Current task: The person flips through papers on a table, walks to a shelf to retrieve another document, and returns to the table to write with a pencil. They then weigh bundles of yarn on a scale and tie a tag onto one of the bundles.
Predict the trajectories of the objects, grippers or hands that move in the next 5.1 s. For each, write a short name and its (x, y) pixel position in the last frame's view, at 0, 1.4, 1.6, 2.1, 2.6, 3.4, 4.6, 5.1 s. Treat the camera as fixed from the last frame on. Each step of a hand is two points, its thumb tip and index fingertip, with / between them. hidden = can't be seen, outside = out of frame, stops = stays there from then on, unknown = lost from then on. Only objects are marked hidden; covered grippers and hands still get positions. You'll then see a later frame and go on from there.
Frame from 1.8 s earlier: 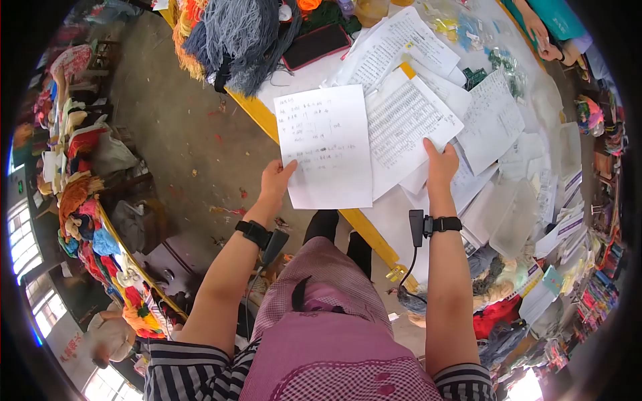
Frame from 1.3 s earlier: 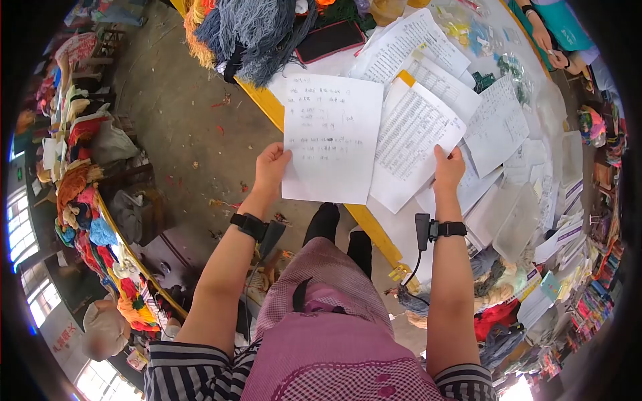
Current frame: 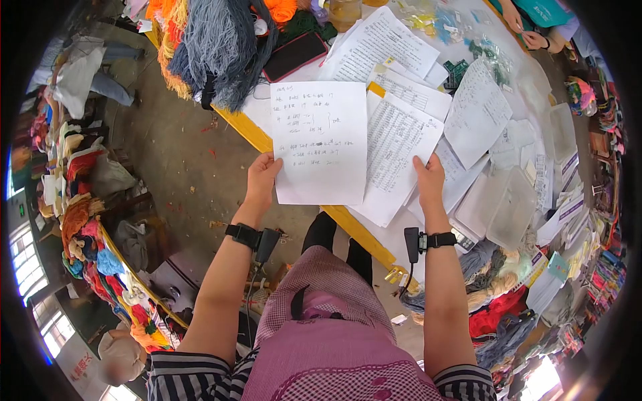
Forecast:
handwritten note sheet: (319, 142) (354, 138) (356, 137) (359, 140) (359, 140) (356, 139) (373, 129) (382, 134)
printed sheets with orange-yellow tape: (397, 152) (414, 138) (417, 134) (420, 123) (415, 120) (409, 133) (409, 133) (387, 151)
left hand: (280, 160)/(283, 156) (312, 149)/(314, 147) (313, 149)/(316, 145) (315, 152)/(316, 147) (317, 154)/(314, 143) (279, 229)/(278, 224) (351, 128)/(342, 123) (363, 127)/(364, 116)
right hand: (417, 155)/(417, 152) (413, 145)/(412, 147) (408, 148)/(410, 147) (415, 139)/(413, 140) (407, 146)/(413, 136) (449, 303)/(445, 301) (393, 188)/(404, 176) (398, 185)/(412, 175)

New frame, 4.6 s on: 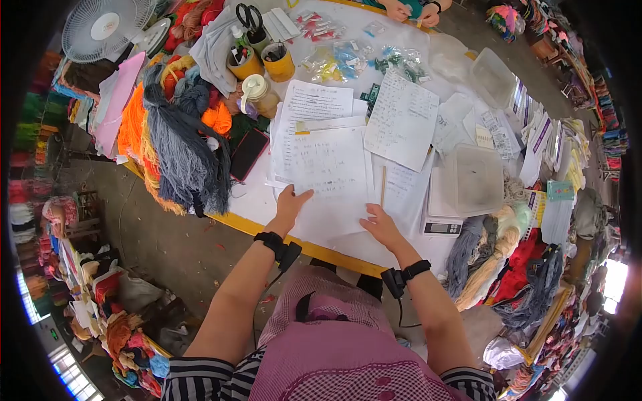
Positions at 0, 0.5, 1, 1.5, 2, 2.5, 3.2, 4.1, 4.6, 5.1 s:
handwritten note sheet: (329, 182) (336, 184) (331, 217) (327, 189) (316, 181) (323, 176) stops
printed sheets with orange-yellow tape: (288, 160) (305, 191) (326, 228) (318, 138) (306, 128) stops
wooden pencil: (383, 185) (383, 185) (383, 185) (383, 185) (383, 185) (383, 176) (352, 185) (399, 215) (394, 213) (373, 211)
left hand: (310, 192)/(304, 189) (316, 188)/(315, 179) (303, 211)/(300, 199) (302, 203)/(297, 186) (287, 190)/(286, 176) (376, 206)/(392, 189) (356, 221)/(361, 198) (367, 234)/(381, 218) unknown
right hand: (361, 221)/(368, 206) (365, 216)/(375, 201) (364, 209)/(361, 197) (357, 200)/(361, 198) (402, 200)/(408, 193) (414, 225)/(423, 211) (390, 231)/(402, 205) (396, 210)/(398, 210) (390, 208)/(392, 208) (374, 214)/(373, 203)

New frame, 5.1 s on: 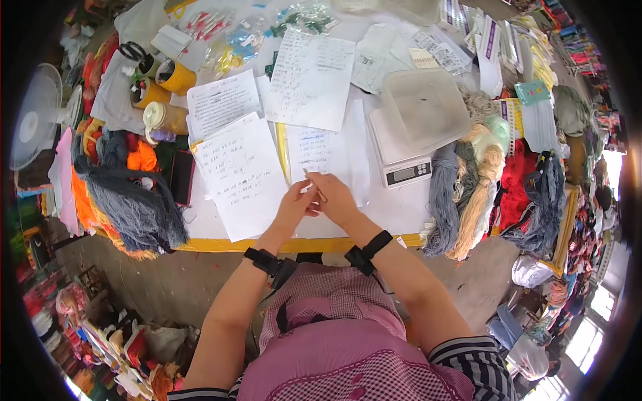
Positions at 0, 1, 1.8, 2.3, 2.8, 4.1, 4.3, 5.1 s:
wooden pencil: (315, 185) (311, 144) (294, 143) stops
thin crumpled printed form: (379, 58) (379, 58) (377, 56) (365, 78) (312, 169) (309, 200) stops
left hand: (314, 187)/(315, 183) (287, 181)/(291, 165) (377, 77)/(379, 85) (350, 62)/(343, 56) (256, 157)/(254, 141) (286, 221)/(281, 219) (294, 220)/(287, 225) (282, 234)/(280, 234)
right hand: (316, 189)/(310, 177) (316, 165)/(307, 140) (393, 199)/(390, 188) (385, 194)/(381, 183) (377, 156)/(359, 162) (339, 204)/(342, 204) (339, 204)/(343, 205) (345, 204)/(348, 204)

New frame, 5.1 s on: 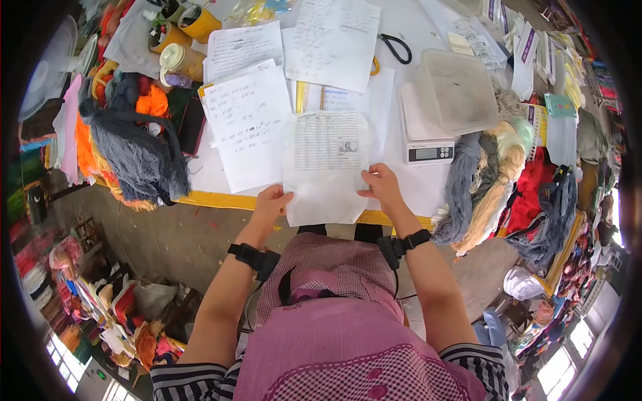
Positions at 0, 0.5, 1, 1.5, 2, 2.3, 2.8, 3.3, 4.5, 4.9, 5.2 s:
printed sheets with orange-yellow tape: (239, 75) (239, 75) (239, 75) (239, 75) (239, 75) (239, 75) (239, 75) (239, 75) (239, 75) (239, 75) (219, 101)
thin crumpled printed form: (326, 165) (321, 142) (319, 129) (319, 129) (319, 129) (328, 140) (336, 140) (332, 145) (316, 145) stops
translucent plastic tub: (456, 91) (456, 91) (460, 94) (435, 99) (423, 125) (422, 119) stops
white digital scale: (429, 148) (428, 149) (423, 150) (423, 155) (411, 176) stops
left hand: (292, 195)/(290, 195) (293, 169)/(283, 164) (444, 106)/(407, 89) (402, 119)/(397, 108) (380, 135)/(375, 126) (309, 138)/(291, 122) (258, 148)/(256, 137) (226, 119)/(210, 105) (258, 146)/(257, 139) (228, 129)/(220, 120) (221, 126)/(216, 117)
right hand: (363, 173)/(365, 174) (430, 153)/(446, 150) (447, 139)/(455, 130) (445, 149)/(458, 135) (443, 178)/(447, 165) (436, 183)/(447, 180) (339, 189)/(350, 159) (344, 189)/(346, 176) (292, 179)/(310, 159) (283, 184)/(293, 166) (291, 184)/(295, 175)

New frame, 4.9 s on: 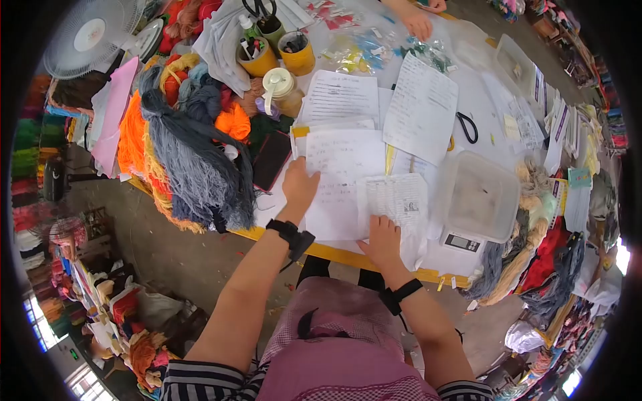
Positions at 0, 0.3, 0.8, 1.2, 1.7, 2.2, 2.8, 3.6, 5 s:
printed sheets with orange-yellow tape: (326, 128) (307, 143) (310, 180) (321, 192) (336, 164) (261, 148) (317, 212) (345, 216) (379, 201)
thin crumpled printed form: (395, 211) (396, 210) (375, 183) (381, 180) (397, 178) (374, 183) (382, 155) (375, 132) (375, 132)
left hand: (316, 176)/(308, 164) (312, 171)/(308, 161) (320, 147)/(318, 143) (328, 177)/(328, 175) (303, 153)/(294, 153) (199, 143)/(198, 134) (271, 181)/(275, 178) (326, 176)/(324, 172) (362, 231)/(359, 212)
right hand: (361, 239)/(373, 224) (367, 239)/(372, 232) (351, 212)/(356, 204) (352, 207)/(360, 203) (373, 206)/(380, 202) (343, 242)/(357, 205) (366, 207)/(377, 179) (401, 213)/(420, 197) (407, 263)/(417, 244)

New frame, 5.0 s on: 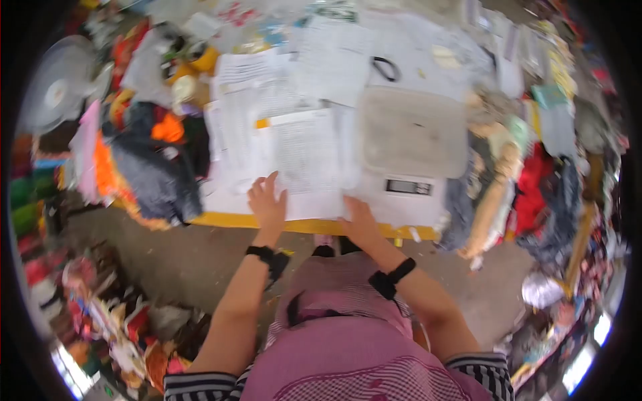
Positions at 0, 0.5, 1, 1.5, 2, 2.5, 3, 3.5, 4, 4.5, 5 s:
knotted gray yarn bundle: (456, 206) (456, 206) (456, 206) (456, 206) (456, 206) (456, 206) (456, 206) (478, 198) (526, 266) (576, 302) outside
left hand: (285, 194)/(275, 175) (297, 204)/(300, 178) (300, 202)/(303, 176) (289, 183)/(278, 162) (287, 193)/(274, 171) (293, 193)/(280, 169) (293, 194)/(285, 167) (295, 194)/(283, 168) (294, 194)/(294, 169) (289, 192)/(286, 169) unknown
right hand: (340, 218)/(347, 196) (406, 257)/(406, 252) (429, 231)/(432, 225) (424, 237)/(432, 226) (425, 237)/(433, 226) (425, 238)/(433, 226) (470, 189)/(474, 186) (493, 197)/(503, 181) (560, 285)/(560, 267) unknown

